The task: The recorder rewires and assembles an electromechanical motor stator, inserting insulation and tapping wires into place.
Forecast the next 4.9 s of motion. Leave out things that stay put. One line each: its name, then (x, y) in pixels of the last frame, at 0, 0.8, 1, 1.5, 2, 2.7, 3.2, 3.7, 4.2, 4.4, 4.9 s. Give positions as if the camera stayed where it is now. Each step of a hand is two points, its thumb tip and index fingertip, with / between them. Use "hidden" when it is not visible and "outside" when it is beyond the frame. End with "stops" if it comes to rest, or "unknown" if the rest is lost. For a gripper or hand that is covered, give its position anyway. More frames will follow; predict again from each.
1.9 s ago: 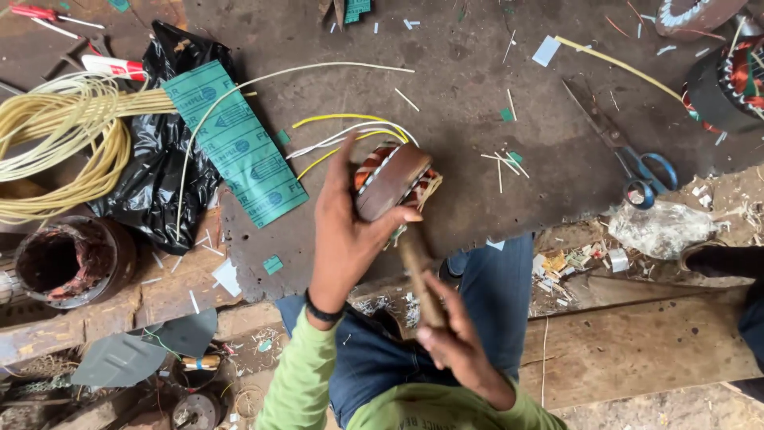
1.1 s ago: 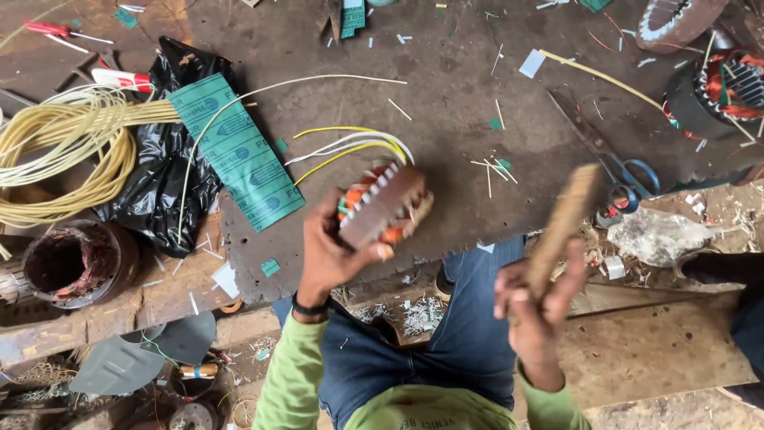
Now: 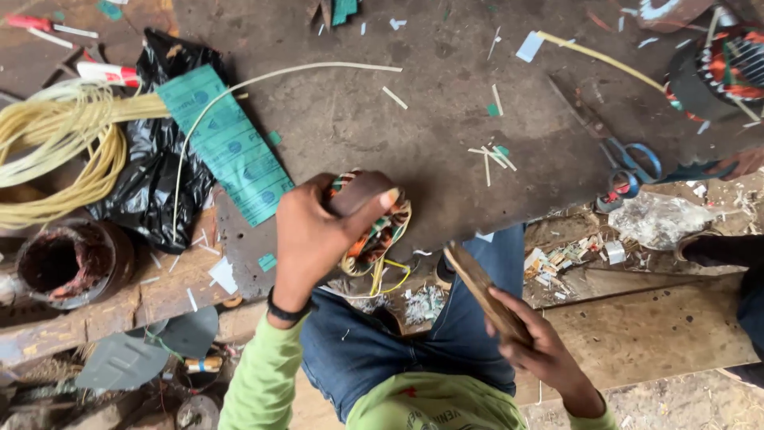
copper-wound stator with yellow and white leads: (366, 213) (381, 198) (382, 198) (382, 193) (381, 193) (382, 192) (386, 194) (375, 203) (371, 202) (369, 203) (384, 193)
wooden tapping stick: (487, 296) (592, 398) (415, 288) (450, 294) (477, 321) (414, 278) (478, 254) (580, 142) (617, 65) (481, 246) (464, 311)
left hand: (390, 200)/(353, 200) (421, 196)/(370, 190) (422, 197)/(368, 190) (419, 191)/(365, 189) (419, 190)/(367, 187) (421, 191)/(364, 183) (419, 220)/(353, 145) (394, 235)/(352, 212) (397, 237)/(339, 158) (383, 223)/(354, 171) (411, 201)/(383, 161)
right hand: (494, 348)/(491, 299) (453, 344)/(470, 306) (414, 326)/(416, 285) (441, 352)/(454, 317) (440, 362)/(441, 329) (413, 322)/(417, 280) (460, 308)/(484, 264) (599, 200)/(560, 184) (633, 146)/(585, 98) (480, 295)/(495, 250) (420, 325)/(423, 283)

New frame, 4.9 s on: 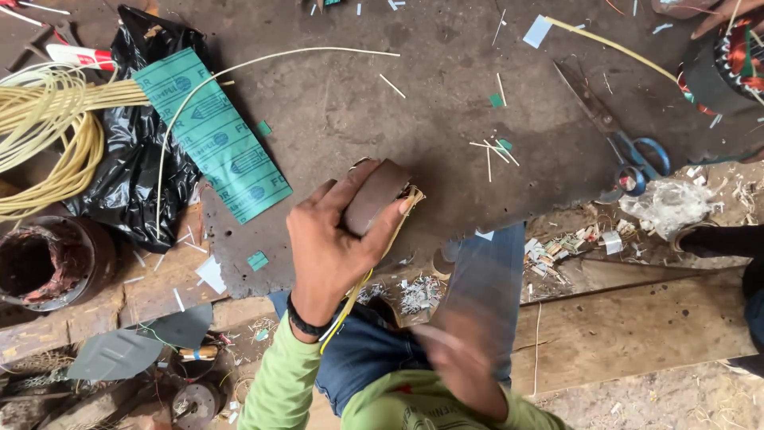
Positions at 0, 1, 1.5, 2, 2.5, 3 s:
wooden tapping stick: (460, 313) (557, 307) (426, 294) (460, 263) (443, 265) (416, 276)
left hand: (405, 205)/(376, 163) (401, 201)/(369, 156) (404, 207)/(375, 162) (411, 217)/(360, 123) (397, 187)/(374, 146) (400, 195)/(377, 162)
right hand: (416, 326)/(419, 285) (486, 349)/(551, 322) (412, 337)/(426, 284) (452, 320)/(467, 269) (432, 303)/(446, 266) (410, 322)/(416, 283)

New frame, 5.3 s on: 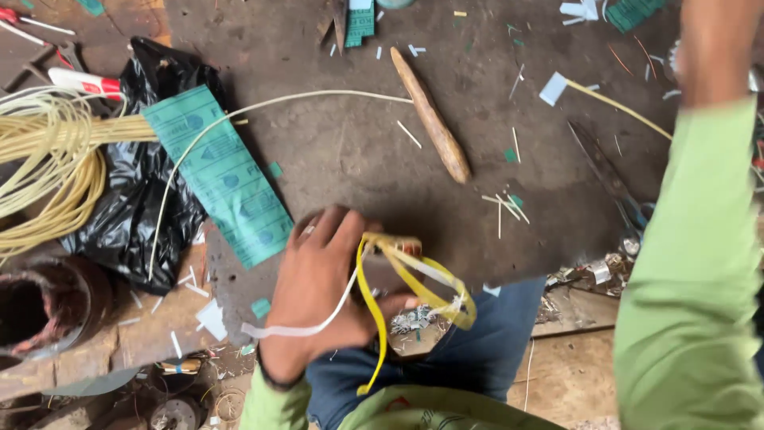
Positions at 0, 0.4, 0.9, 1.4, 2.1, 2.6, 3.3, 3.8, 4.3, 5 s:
copper-wound stator with yellow and white leads: (376, 265) (385, 287) (367, 310) (372, 302) (361, 306) (364, 292) (362, 286) (364, 290) (362, 289) (358, 287)
red-handled knife: hidden (489, 309) (509, 331) (452, 351) (460, 312) (403, 319) (400, 313) hidden hidden hidden
left hand: (413, 306)/(390, 231) (389, 252)/(359, 262) (395, 296)/(382, 259) (311, 298)/(328, 293) (274, 311)/(289, 287) (346, 310)/(332, 262) (369, 316)/(335, 253) (368, 319)/(342, 261) (368, 322)/(347, 267) (384, 306)/(352, 270)

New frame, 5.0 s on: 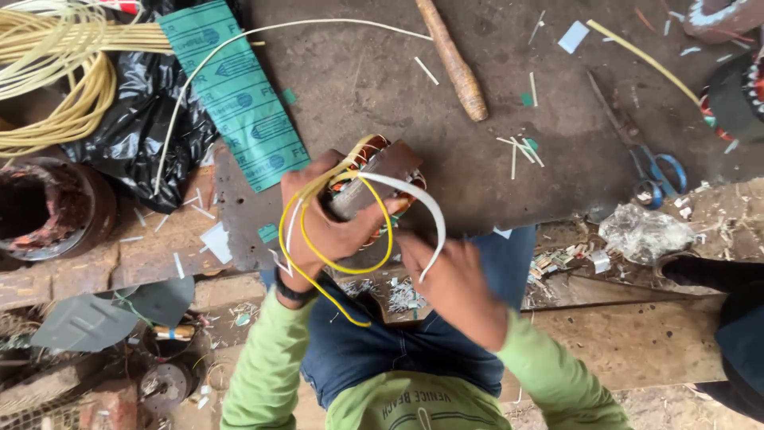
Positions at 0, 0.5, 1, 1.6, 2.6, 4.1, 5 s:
left hand: (401, 202)/(370, 166) (376, 173)/(360, 174) (376, 198)/(351, 182) (382, 216)/(346, 171) (380, 212)/(354, 160) (385, 199)/(353, 138) (241, 240)/(223, 193)
right hand: (408, 250)/(399, 232) (404, 262)/(388, 220) (410, 263)/(398, 231) (421, 259)/(402, 222) (414, 267)/(394, 226) (402, 266)/(386, 236) (392, 244)/(383, 222)

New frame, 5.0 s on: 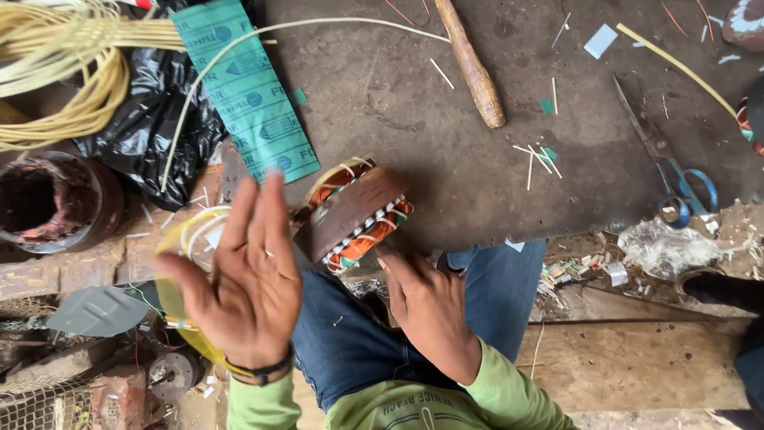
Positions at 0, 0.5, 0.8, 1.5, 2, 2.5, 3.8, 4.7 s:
left hand: (223, 283)/(212, 224) (384, 221)/(338, 186) (373, 261)/(349, 192) (374, 262)/(351, 181) (377, 264)/(355, 185) (386, 228)/(351, 182) (366, 233)/(325, 205) (362, 269)/(338, 202)
right hand: (389, 269)/(380, 246) (389, 271)/(380, 251) (414, 285)/(402, 256) (398, 293)/(382, 261) (398, 289)/(383, 258) (386, 277)/(374, 253) (407, 287)/(398, 255) (402, 292)/(388, 255)

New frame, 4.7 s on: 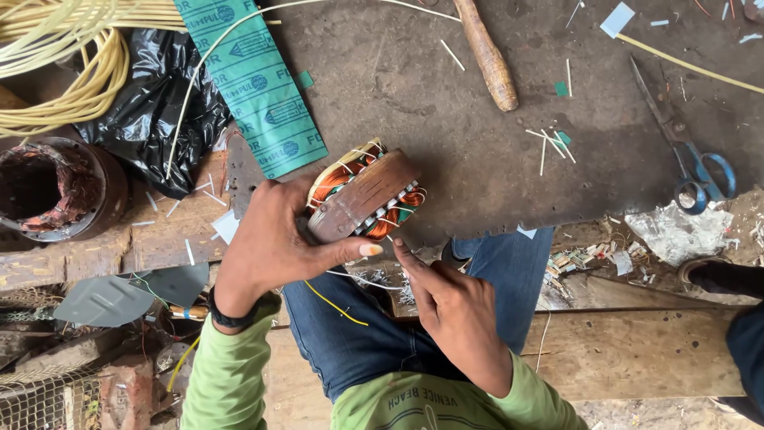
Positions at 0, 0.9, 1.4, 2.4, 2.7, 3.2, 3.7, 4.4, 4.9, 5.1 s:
left hand: (371, 250)/(346, 181) (368, 271)/(348, 188) (382, 267)/(357, 173) (366, 218)/(351, 169) (366, 232)/(332, 183) (366, 239)/(337, 178) (369, 240)/(340, 177) (365, 241)/(339, 188) (360, 252)/(321, 199) (357, 253)/(315, 196)
right hand: (411, 275)/(397, 237) (410, 269)/(398, 239) (397, 261)/(388, 244) (397, 261)/(389, 242) (416, 280)/(404, 245) (408, 277)/(395, 242) (411, 275)/(394, 244) (394, 258)/(388, 250) (410, 282)/(393, 247) (414, 290)/(399, 252)

